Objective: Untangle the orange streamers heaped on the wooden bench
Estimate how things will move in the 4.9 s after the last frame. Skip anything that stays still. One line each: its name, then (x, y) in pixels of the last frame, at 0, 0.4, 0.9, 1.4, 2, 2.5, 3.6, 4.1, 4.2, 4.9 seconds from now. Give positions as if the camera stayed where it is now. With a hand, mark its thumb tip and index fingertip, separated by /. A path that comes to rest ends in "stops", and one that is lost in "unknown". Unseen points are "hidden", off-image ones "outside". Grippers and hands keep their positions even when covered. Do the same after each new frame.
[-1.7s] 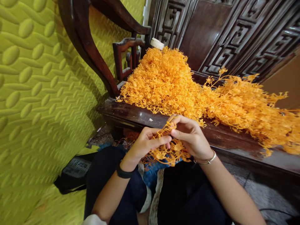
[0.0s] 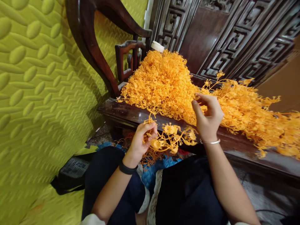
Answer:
orange streamer bunch: (166, 136) (162, 131) (160, 134) (167, 136) (160, 133) (162, 138) (157, 140) (163, 135) stops
left hand: (154, 122)/(154, 134) (152, 120)/(154, 129) (158, 122)/(158, 130) (171, 137)/(167, 139) (164, 133)/(165, 134) (166, 136)/(162, 133) (150, 126)/(143, 135) (154, 123)/(151, 135) (154, 125)/(151, 134) (173, 143)/(171, 134)
right hand: (193, 103)/(195, 93) (184, 109)/(186, 96) (166, 133)/(165, 127) (169, 128)/(174, 127) (166, 127)/(171, 130) (167, 128)/(170, 131) (188, 113)/(187, 122) (194, 103)/(192, 106) (196, 104)/(194, 103) (171, 132)/(176, 130)

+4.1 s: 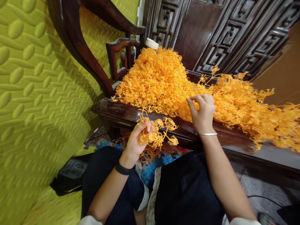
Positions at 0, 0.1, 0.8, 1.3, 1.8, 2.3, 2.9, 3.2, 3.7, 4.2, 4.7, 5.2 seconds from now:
orange streamer bunch: (157, 133) (157, 132) (157, 133) (155, 130) (153, 131) (154, 135) (147, 141) (145, 142) (146, 142) (145, 146) (149, 138) (153, 142)
left hand: (148, 121)/(145, 133) (148, 123)/(146, 132) (168, 140)/(165, 132) (166, 137)/(161, 127) (160, 132)/(157, 128) (160, 139)/(158, 140) (142, 139)/(141, 140) (140, 136)/(137, 138) (140, 134)/(137, 136) (140, 133)/(135, 138) (159, 140)/(152, 121) (158, 134)/(161, 134)
right hand: (189, 100)/(186, 103) (190, 100)/(189, 100) (165, 129)/(169, 127) (162, 130)/(167, 133) (166, 125)/(170, 129) (169, 122)/(170, 129) (160, 128)/(161, 135) (159, 126)/(161, 131) (160, 122)/(163, 130) (160, 126)/(164, 134) (159, 125)/(160, 128) (161, 129)/(165, 131)

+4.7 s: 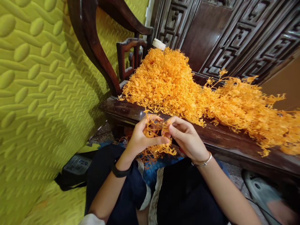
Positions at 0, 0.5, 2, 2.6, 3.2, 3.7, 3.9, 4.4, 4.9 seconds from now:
orange streamer bunch: (157, 137) (161, 142) (156, 135) (155, 136) (157, 133) (158, 142) (157, 146) (154, 148) (150, 146)
left hand: (167, 140)/(160, 121) (166, 135)/(169, 135) (157, 123)/(159, 124) (164, 132)/(160, 130) (162, 131)/(165, 132) (168, 140)/(165, 143) (167, 149)/(162, 148) (160, 146)/(155, 145) (151, 135)/(143, 141)
right hand: (168, 126)/(168, 129) (169, 129)/(173, 131) (196, 99)/(201, 92) (166, 131)/(163, 124) (165, 133)/(168, 132) (167, 135)/(169, 138) (165, 142)/(170, 143) (166, 138)/(172, 142) (208, 117)/(205, 128)

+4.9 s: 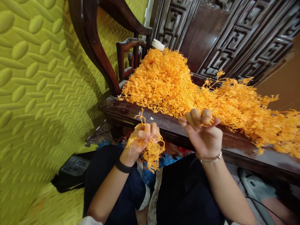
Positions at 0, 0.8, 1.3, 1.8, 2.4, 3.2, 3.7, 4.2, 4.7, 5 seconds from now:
orange streamer bunch: (150, 145) (159, 139) (160, 140) (161, 139) (164, 141) (153, 158) (151, 144) (155, 141) stops
left hand: (151, 134)/(143, 141) (160, 127)/(163, 133) (160, 127)/(163, 133) (160, 126)/(163, 128) (174, 141)/(173, 138) (159, 161)/(157, 159) (152, 141)/(154, 140) (158, 139)/(164, 133) (160, 139)/(161, 134) (164, 142)/(163, 139)
right hand: (207, 116)/(204, 127) (193, 109)/(192, 109) (186, 111)/(186, 104) (178, 139)/(174, 130) (168, 136)/(174, 136) (167, 142)/(172, 150) (206, 105)/(205, 108) (191, 107)/(194, 96) (166, 135)/(164, 132) (169, 128)/(169, 129)

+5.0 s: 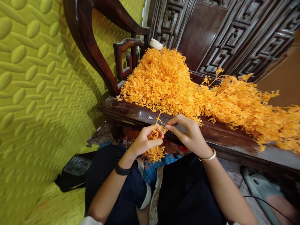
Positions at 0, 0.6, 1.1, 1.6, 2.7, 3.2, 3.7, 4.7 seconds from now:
orange streamer bunch: (154, 142) (154, 143) (150, 158) (146, 142) (157, 140) (159, 139) (154, 142) (148, 155)
left hand: (163, 141)/(162, 138) (163, 141)/(162, 132) (160, 159)/(161, 158) (148, 134)/(151, 135) (156, 130)/(158, 122) (170, 144)/(165, 137) (163, 141)/(161, 140) (153, 161)/(150, 165)
right hand: (167, 127)/(167, 128) (166, 135)/(166, 135) (171, 150)/(172, 148) (202, 107)/(199, 108) (169, 144)/(169, 137) (166, 133)/(167, 137) (160, 144)/(161, 139) (165, 149)/(164, 149)

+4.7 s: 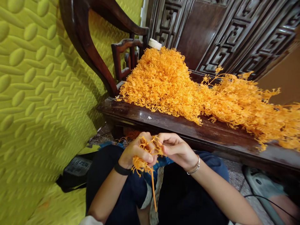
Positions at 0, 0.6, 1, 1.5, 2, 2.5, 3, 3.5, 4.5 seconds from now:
orange streamer bunch: (146, 155) (152, 141) (149, 137) (149, 137) (150, 136) (151, 139) (154, 140) (151, 147) (148, 153)
left hand: (152, 161)/(149, 165) (159, 136)/(155, 140) (156, 128)/(154, 133) (158, 128)/(156, 126) (156, 133)/(154, 131) (160, 136)/(156, 132) (158, 145)/(155, 146) (162, 153)/(157, 151) (160, 156)/(153, 155)
right hand: (163, 149)/(163, 149) (203, 93)/(203, 89) (181, 113)/(179, 111) (161, 138)/(161, 133) (170, 127)/(170, 126) (162, 139)/(166, 139) (163, 141)/(162, 142) (167, 152)/(169, 152) (181, 146)/(188, 150)

